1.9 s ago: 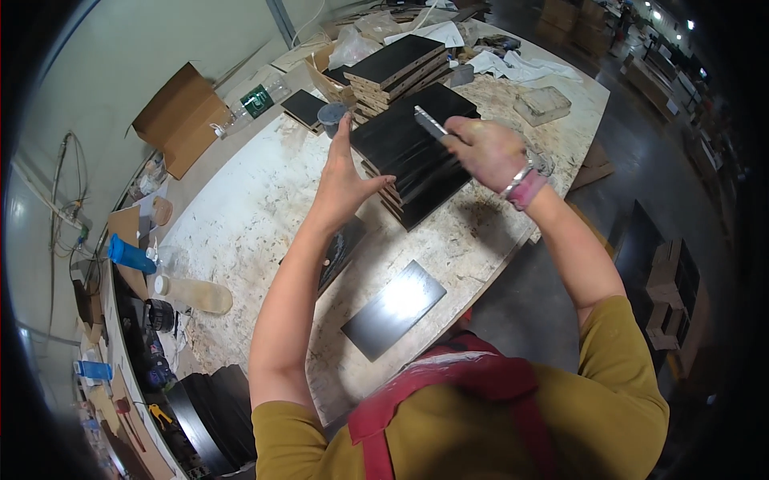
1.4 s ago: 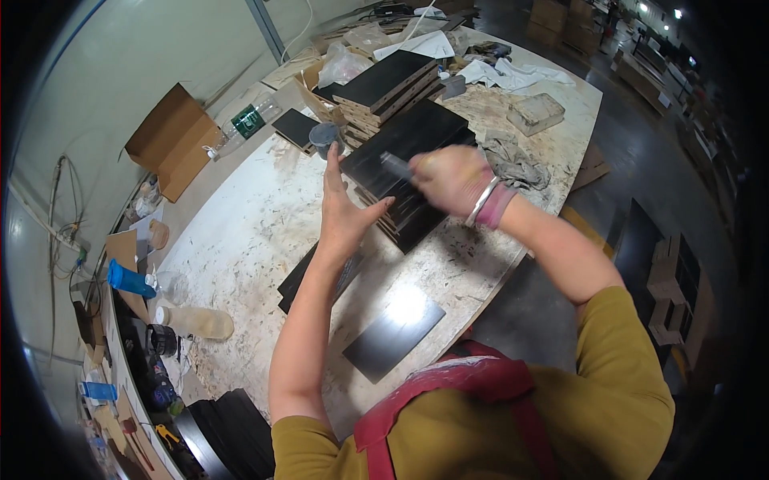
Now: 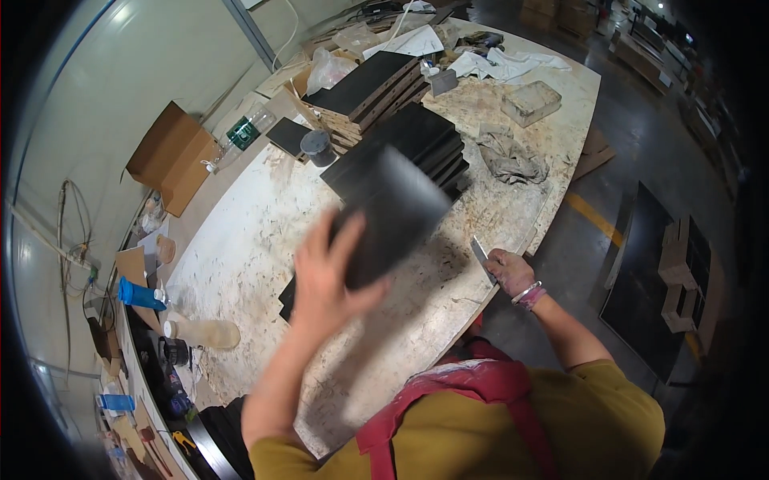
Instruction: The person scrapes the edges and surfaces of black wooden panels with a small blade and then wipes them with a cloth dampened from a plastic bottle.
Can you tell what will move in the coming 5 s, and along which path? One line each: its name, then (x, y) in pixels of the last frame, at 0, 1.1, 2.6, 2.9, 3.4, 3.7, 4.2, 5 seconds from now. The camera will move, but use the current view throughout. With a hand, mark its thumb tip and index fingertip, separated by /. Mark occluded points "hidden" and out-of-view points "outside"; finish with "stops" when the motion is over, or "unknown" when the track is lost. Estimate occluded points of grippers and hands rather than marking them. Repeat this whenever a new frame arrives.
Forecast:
black wooden panel: (387, 216) (372, 161) (372, 161) (372, 161) (372, 161) (372, 161) (372, 161) hidden
black wooden panel: (290, 294) (390, 319) (386, 332) (361, 336) (368, 342) (369, 345) (290, 322) (380, 325)
small metal blade: (482, 258) (466, 273) (458, 263) (360, 340) (363, 310) (365, 294) (413, 297) (392, 321)
left hand: (378, 282)/(355, 218) (386, 360)/(359, 323) (377, 372)/(362, 342) (323, 359)/(372, 366) (328, 369)/(367, 364) (332, 371)/(361, 361) (266, 369)/(279, 362) (360, 326)/(361, 308)
right hand: (486, 264)/(489, 268) (472, 278)/(478, 278) (456, 271)/(463, 272) (384, 349)/(387, 347) (370, 341)/(373, 339) (374, 298)/(377, 297) (418, 303)/(427, 305) (408, 328)/(411, 327)

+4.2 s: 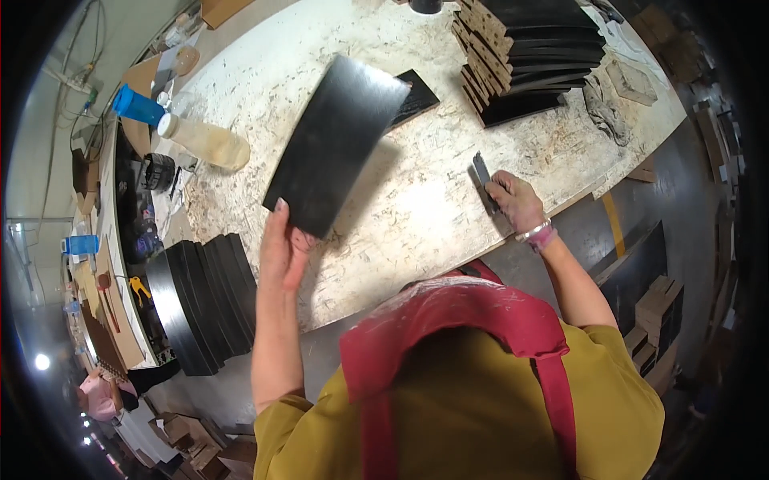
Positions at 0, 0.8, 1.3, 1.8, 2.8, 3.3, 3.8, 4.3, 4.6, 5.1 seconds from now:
black wooden panel: (336, 144) (436, 190) (440, 187) (441, 186) (533, 9) stops
black wooden panel: (415, 96) (415, 96) (415, 96) (415, 96) (415, 96) (381, 122) (452, 203) stops
small metal blade: (483, 175) (450, 190) (424, 262) (467, 206) (500, 194) (510, 187) (530, 149) (485, 161) (428, 184) (490, 149)
left hand: (284, 195)/(301, 192) (414, 181)/(426, 161) (415, 181)/(429, 160) (436, 204)/(422, 163) (447, 25)/outside (356, 174)/(336, 126) (409, 252)/(399, 197) (413, 254)/(393, 200) stops
right hand: (488, 184)/(491, 191) (467, 205)/(468, 206) (448, 258)/(451, 259) (481, 234)/(480, 233) (507, 202)/(505, 205) (514, 192)/(515, 200) (525, 164)/(527, 168) (492, 172)/(496, 170) (437, 201)/(439, 201) (489, 171)/(492, 169)

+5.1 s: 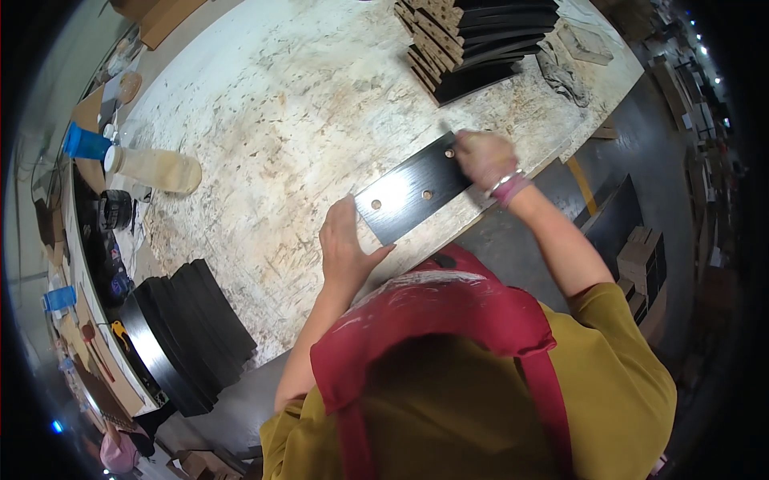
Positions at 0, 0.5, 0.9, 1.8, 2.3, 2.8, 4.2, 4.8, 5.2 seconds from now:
black wooden panel: (417, 188) (415, 187) (367, 190) (371, 188) (374, 189) (380, 197) (382, 191) stops
small metal blade: (447, 128) (462, 140) (376, 190) (350, 251) (327, 180) (270, 189) (270, 189) (276, 194) (274, 174)
stained grey cloth: (561, 74) (561, 74) (561, 74) (561, 74) (561, 74) (561, 74) (431, 143) (562, 113) (528, 120)
left hand: (387, 246)/(350, 199) (385, 245)/(362, 193) (314, 223)/(340, 230) (311, 226)/(337, 231) (314, 227)/(343, 221) (335, 235)/(336, 230) (357, 248)/(323, 201) (272, 203)/(271, 188) (276, 189)/(268, 171)
right hand: (449, 151)/(452, 148) (474, 150)/(476, 150) (400, 198)/(401, 197) (378, 234)/(378, 237) (344, 190)/(353, 188) (453, 147)/(442, 127) (433, 182)/(427, 172) (557, 113)/(562, 98) (509, 128)/(514, 102)

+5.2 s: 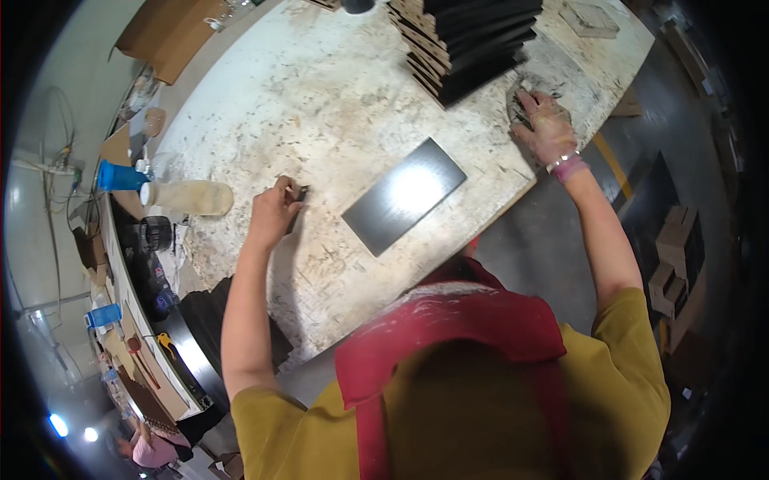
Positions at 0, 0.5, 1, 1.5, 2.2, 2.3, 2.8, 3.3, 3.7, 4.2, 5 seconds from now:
black wooden panel: (404, 197) (421, 179) (397, 202) (371, 233) (365, 356) (368, 371) (433, 390) (475, 423) (485, 423) (456, 408) (460, 387)
small metal blade: (298, 192) (453, 190) hidden hidden hidden hidden hidden hidden hidden hidden hidden
stained grey cloth: (535, 110) (550, 100) (550, 100) (509, 128) (306, 169) (304, 118) (302, 160) (353, 399) (345, 200) (325, 198) (266, 129)
left hand: (303, 205)/(294, 190) (425, 209)/(418, 158) (397, 241)/(368, 193) (395, 270)/(348, 248) (398, 381)/(354, 380) (404, 388)/(360, 389) (466, 394)/(431, 407) (503, 427)/(481, 440) (506, 428)/(490, 437) (472, 414)/(459, 415) (463, 392)/(459, 393)
right hand: (517, 121)/(518, 94) (479, 185)/(475, 181) (598, 27)/(595, 31) (519, 172)/(502, 143) (323, 133)/(313, 121) (319, 89)/(314, 72) (320, 136)/(295, 122) (347, 358)/(330, 359) (372, 166)/(348, 149) (317, 159)/(296, 152) (271, 117)/(256, 112)

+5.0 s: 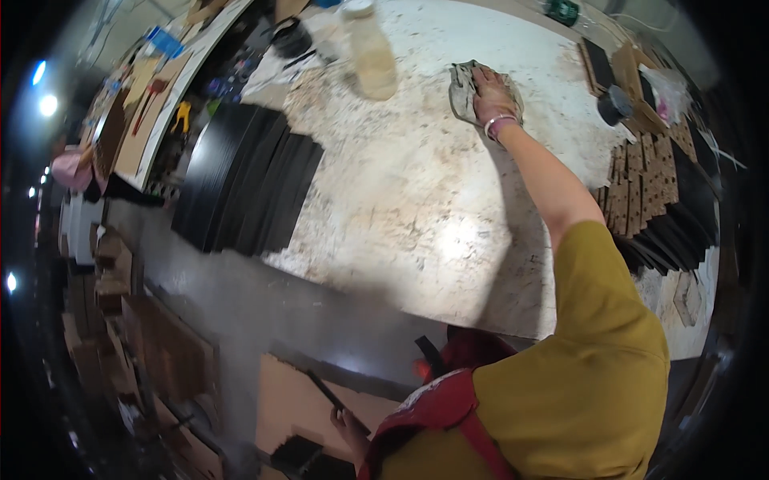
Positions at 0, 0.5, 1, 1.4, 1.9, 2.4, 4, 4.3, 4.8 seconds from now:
black wooden panel: (336, 402) (339, 418) (360, 447) (351, 457) (346, 457) (304, 475) (497, 238) (524, 270) (514, 261)
stained grey cloth: (471, 92) (310, 323) (441, 162) (315, 347) (471, 175) (452, 312) (692, 334) (589, 280) (630, 349)
left hand: (341, 412)/(335, 407) (352, 426)/(345, 421) (372, 451)/(365, 449) (361, 457)/(359, 448) (352, 454)/(362, 441) (322, 438)/(327, 402) (419, 245)/(434, 204) (447, 269)/(469, 230) (415, 270)/(428, 206)
right hand: (478, 88)/(472, 72) (318, 306)/(297, 302) (429, 140)/(418, 131) (309, 328)/(298, 311) (529, 173)/(528, 156) (459, 265)/(439, 255) (709, 355)/(706, 347) (584, 309)/(600, 289) (638, 341)/(649, 332)

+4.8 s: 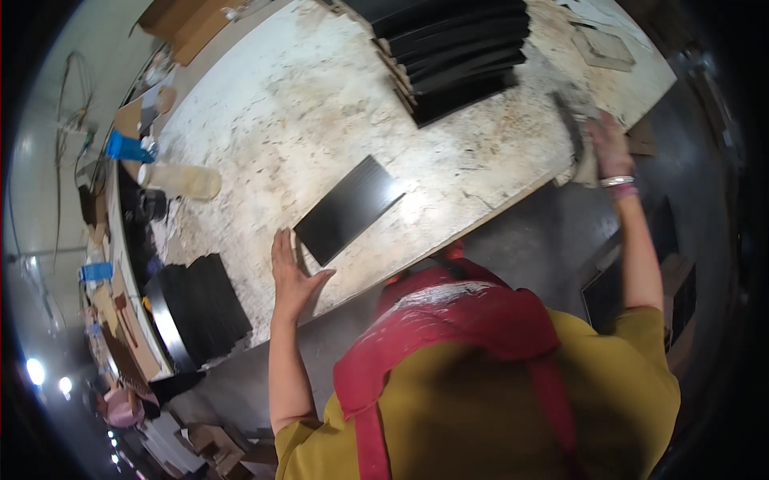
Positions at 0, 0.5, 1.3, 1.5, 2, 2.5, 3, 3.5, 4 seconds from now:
black wooden panel: (348, 210) (352, 217) (329, 229) (330, 226) (324, 235) stops
stained grey cloth: (582, 144) (590, 160) (482, 137) (530, 156) (491, 188) (435, 198) (402, 210) (421, 210) (367, 203)
clear plastic bottle of yellowish liquid: (181, 181) (181, 181) (181, 181) (181, 181) (181, 181) (189, 176) (332, 182) (331, 179) (306, 173)
left hand: (329, 271)/(288, 229) (328, 267)/(297, 226) (341, 264)/(300, 225) (343, 263)/(302, 224) (215, 194)/(183, 205) (208, 173)/(178, 180) (323, 193)/(336, 156) (315, 183)/(347, 152) (288, 191)/(283, 159)
right hand: (582, 129)/(586, 111) (588, 146)/(588, 146) (480, 157)/(483, 149) (543, 146)/(542, 139) (531, 171)/(507, 163) (490, 174)/(458, 166) (457, 191)/(428, 164) (462, 185)/(444, 167) (391, 173)/(372, 160)

